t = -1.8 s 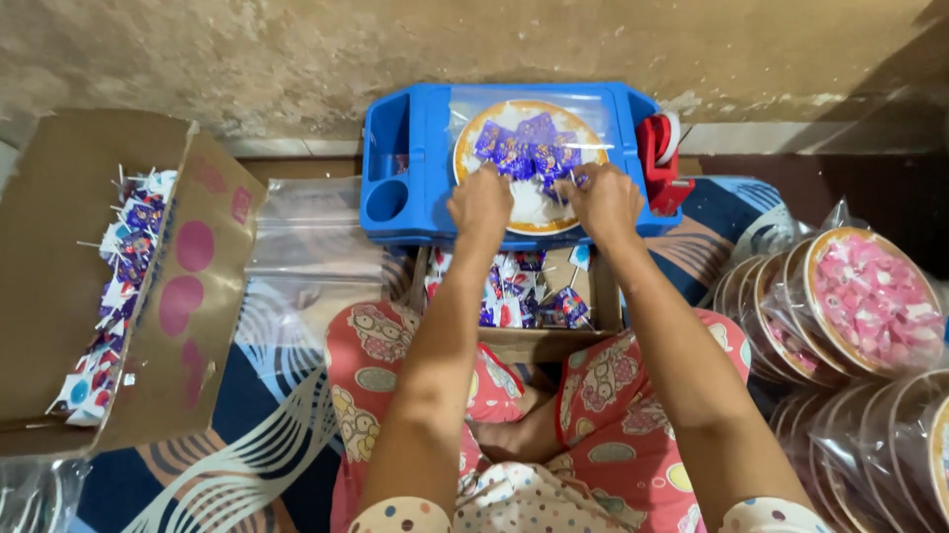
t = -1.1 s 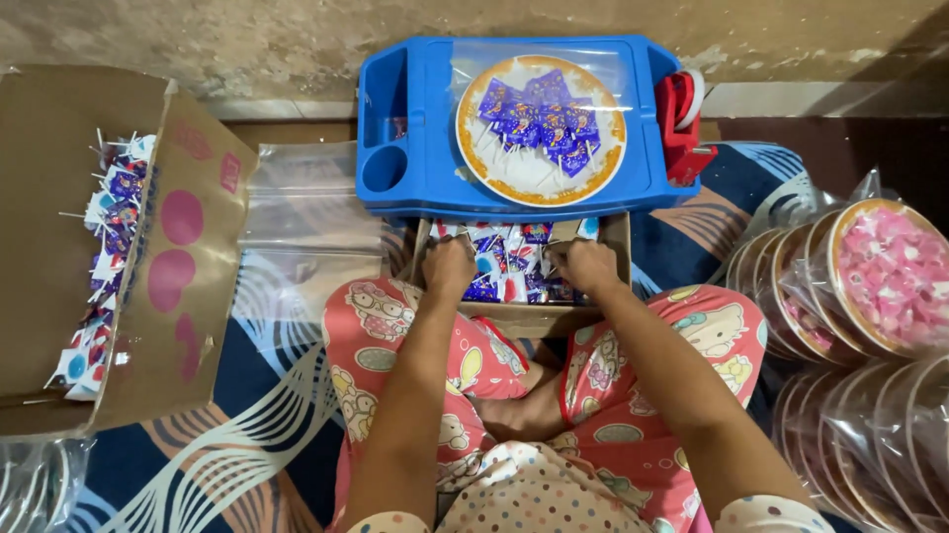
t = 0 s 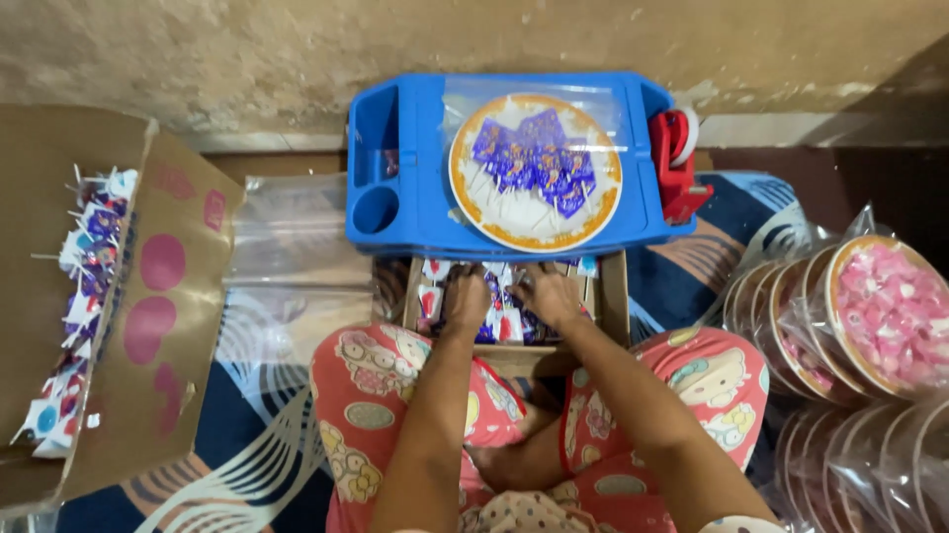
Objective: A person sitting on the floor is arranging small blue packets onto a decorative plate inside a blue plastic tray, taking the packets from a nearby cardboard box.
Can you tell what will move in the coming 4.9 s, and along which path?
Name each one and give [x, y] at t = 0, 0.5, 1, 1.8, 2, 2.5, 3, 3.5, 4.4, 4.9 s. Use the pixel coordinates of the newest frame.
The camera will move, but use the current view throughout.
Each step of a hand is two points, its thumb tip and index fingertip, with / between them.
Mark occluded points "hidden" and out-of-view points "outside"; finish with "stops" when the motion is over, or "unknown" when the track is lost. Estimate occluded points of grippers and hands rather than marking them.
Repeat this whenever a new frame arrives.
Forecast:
blue lollipop packet: hidden hidden hidden hidden hidden hidden [476, 287] [479, 284] [483, 287] [500, 252]
blue lollipop packet: hidden hidden hidden hidden hidden hidden hidden hidden [551, 267] [585, 235]
left hand: [486, 287]/[483, 275] [467, 299]/[465, 291] [463, 333]/[472, 329] [447, 311]/[452, 308] [446, 316]/[449, 311] [447, 317]/[450, 312] [450, 326]/[453, 321] [448, 324]/[452, 317] [452, 327]/[456, 323] [465, 295]/[472, 290]
right hand: [516, 287]/[521, 270] [552, 293]/[557, 287] [576, 306]/[583, 304] [534, 313]/[534, 290] [484, 291]/[485, 276] [505, 316]/[498, 304] [530, 293]/[519, 286] [517, 294]/[520, 287] [564, 282]/[557, 267] [614, 257]/[607, 233]

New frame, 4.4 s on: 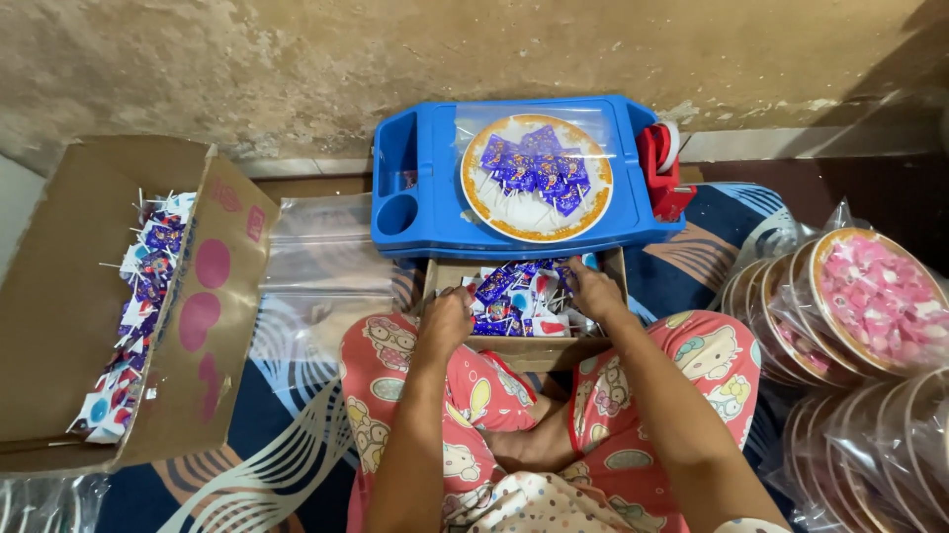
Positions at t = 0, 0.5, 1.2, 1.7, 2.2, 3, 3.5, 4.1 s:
blue lollipop packet: [495, 284] [509, 243] [525, 185] [526, 166] hidden hidden hidden hidden
blue lollipop packet: [558, 271] [586, 232] [561, 179] [567, 190] [563, 198] stops
left hand: [467, 321]/[471, 317] [479, 281]/[485, 278] [509, 215]/[512, 212] [515, 187]/[510, 186] [471, 277]/[473, 275] [484, 303]/[478, 305] [482, 291]/[468, 280] [472, 288]/[471, 290]
right hand: [569, 279]/[563, 267] [610, 244]/[603, 224] [586, 182]/[580, 174] [576, 173]/[573, 150] [566, 285]/[558, 284] [545, 296]/[545, 296] [573, 282]/[572, 277] [575, 313]/[572, 301]

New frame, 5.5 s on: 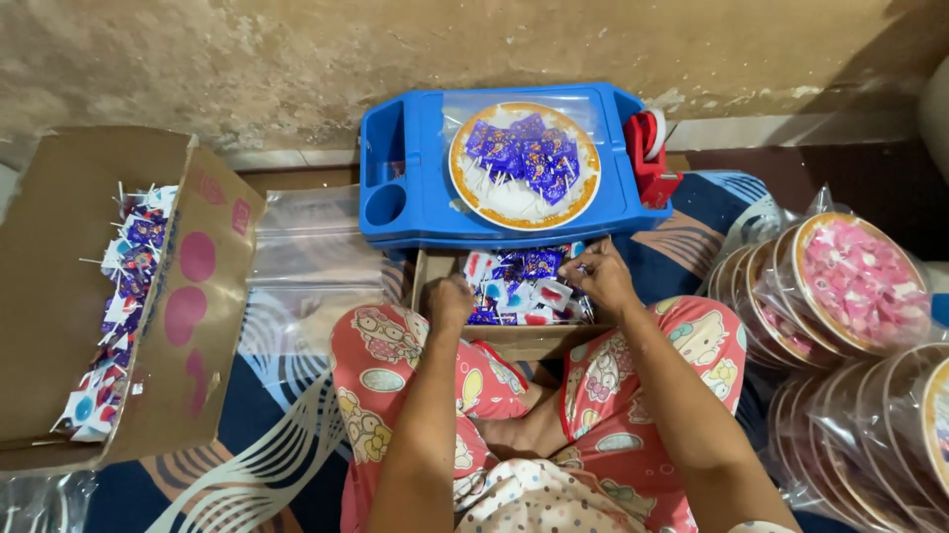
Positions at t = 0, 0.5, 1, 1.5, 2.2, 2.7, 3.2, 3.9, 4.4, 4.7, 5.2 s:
blue lollipop packet: hidden [492, 232] [515, 189] [518, 161] hidden hidden hidden hidden hidden hidden hidden
blue lollipop packet: [547, 266] [563, 194] [552, 180] [550, 184] [549, 187] [549, 187] [549, 187] hidden hidden hidden hidden
blue lollipop packet: hidden hidden hidden hidden hidden hidden [483, 275] [505, 204] [515, 170] [480, 144] [476, 143]
blue lollipop packet: hidden hidden hidden hidden hidden hidden [533, 280] [547, 183] stops
left hand: [469, 294]/[472, 293] [474, 254]/[484, 259] [508, 218]/[514, 217] [510, 172]/[507, 171] [461, 287]/[457, 284] [459, 294]/[459, 287] [451, 303]/[454, 300] [490, 234]/[497, 236] [514, 196]/[518, 203] [505, 175]/[495, 182] [453, 275]/[445, 278]
right hand: [563, 273]/[564, 266] [587, 208]/[594, 206] [560, 194]/[567, 197] [561, 172]/[571, 173] [557, 308]/[567, 294] [554, 319]/[560, 313] [570, 300]/[564, 299] [575, 193]/[578, 200] [577, 171]/[584, 188] [554, 180]/[570, 185] [564, 269]/[567, 270]

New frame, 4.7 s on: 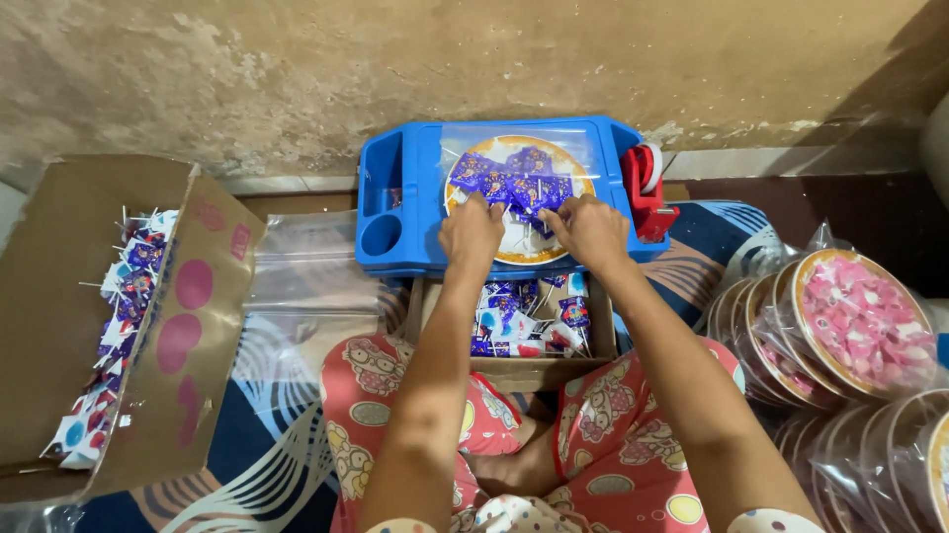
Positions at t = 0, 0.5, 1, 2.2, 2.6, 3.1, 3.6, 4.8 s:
blue lollipop packet: hidden hidden hidden hidden hidden hidden [548, 293] [562, 195]
left hand: [499, 209]/[490, 215] [449, 304]/[440, 306] [452, 326]/[445, 323] [455, 309]/[455, 311] [458, 313]/[460, 313] [461, 313]/[462, 312] [459, 314]/[463, 312] [502, 258]/[499, 261]
right hand: [547, 214]/[563, 219] [558, 301]/[561, 302] [554, 318]/[563, 309] [564, 341]/[578, 326] [566, 337]/[570, 333] [558, 328]/[565, 324] [552, 307]/[559, 312] [575, 205]/[569, 214]

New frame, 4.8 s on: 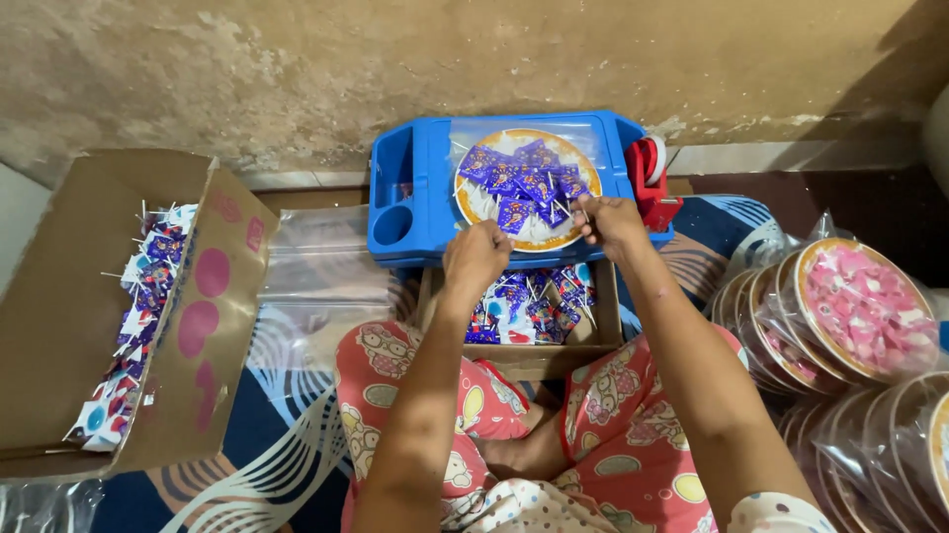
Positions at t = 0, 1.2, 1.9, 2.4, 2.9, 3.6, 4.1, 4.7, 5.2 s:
blue lollipop packet: hidden hidden hidden hidden hidden [495, 297] [513, 236] [510, 227] [521, 215]
blue lollipop packet: hidden hidden hidden hidden hidden hidden [558, 239] [595, 221] [556, 206]
left hand: [512, 246]/[508, 249] [473, 306]/[476, 295] [475, 299]/[475, 289] [481, 303]/[479, 289] [477, 299]/[479, 295] [471, 322]/[474, 320] [498, 272]/[500, 269] [497, 261]/[499, 259] [511, 245]/[512, 241]
right hand: [582, 196]/[576, 205] [581, 287]/[589, 289] [557, 296]/[552, 290] [545, 301]/[544, 295] [528, 297]/[513, 287] [579, 308]/[581, 309] [586, 234]/[586, 237] [612, 244]/[611, 243] [568, 219]/[566, 222]

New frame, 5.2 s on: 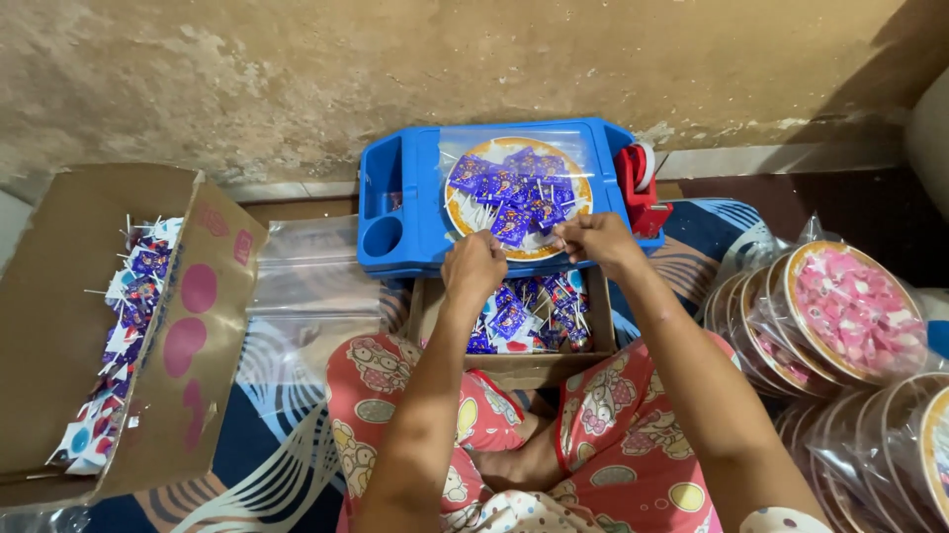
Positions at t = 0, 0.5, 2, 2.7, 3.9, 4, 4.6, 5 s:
left hand: [501, 256]/[502, 252] [510, 243]/[512, 240] [446, 294]/[446, 290] [468, 319]/[462, 307] [464, 333]/[454, 334] [466, 341]/[458, 340] [474, 341]/[464, 339] [473, 323]/[471, 318]
right hand: [558, 229]/[556, 231] [556, 212]/[554, 213] [559, 287]/[552, 289] [538, 313]/[525, 310] [543, 318]/[549, 316] [542, 317]/[547, 315] [549, 316]/[549, 313] [551, 317]/[549, 317]

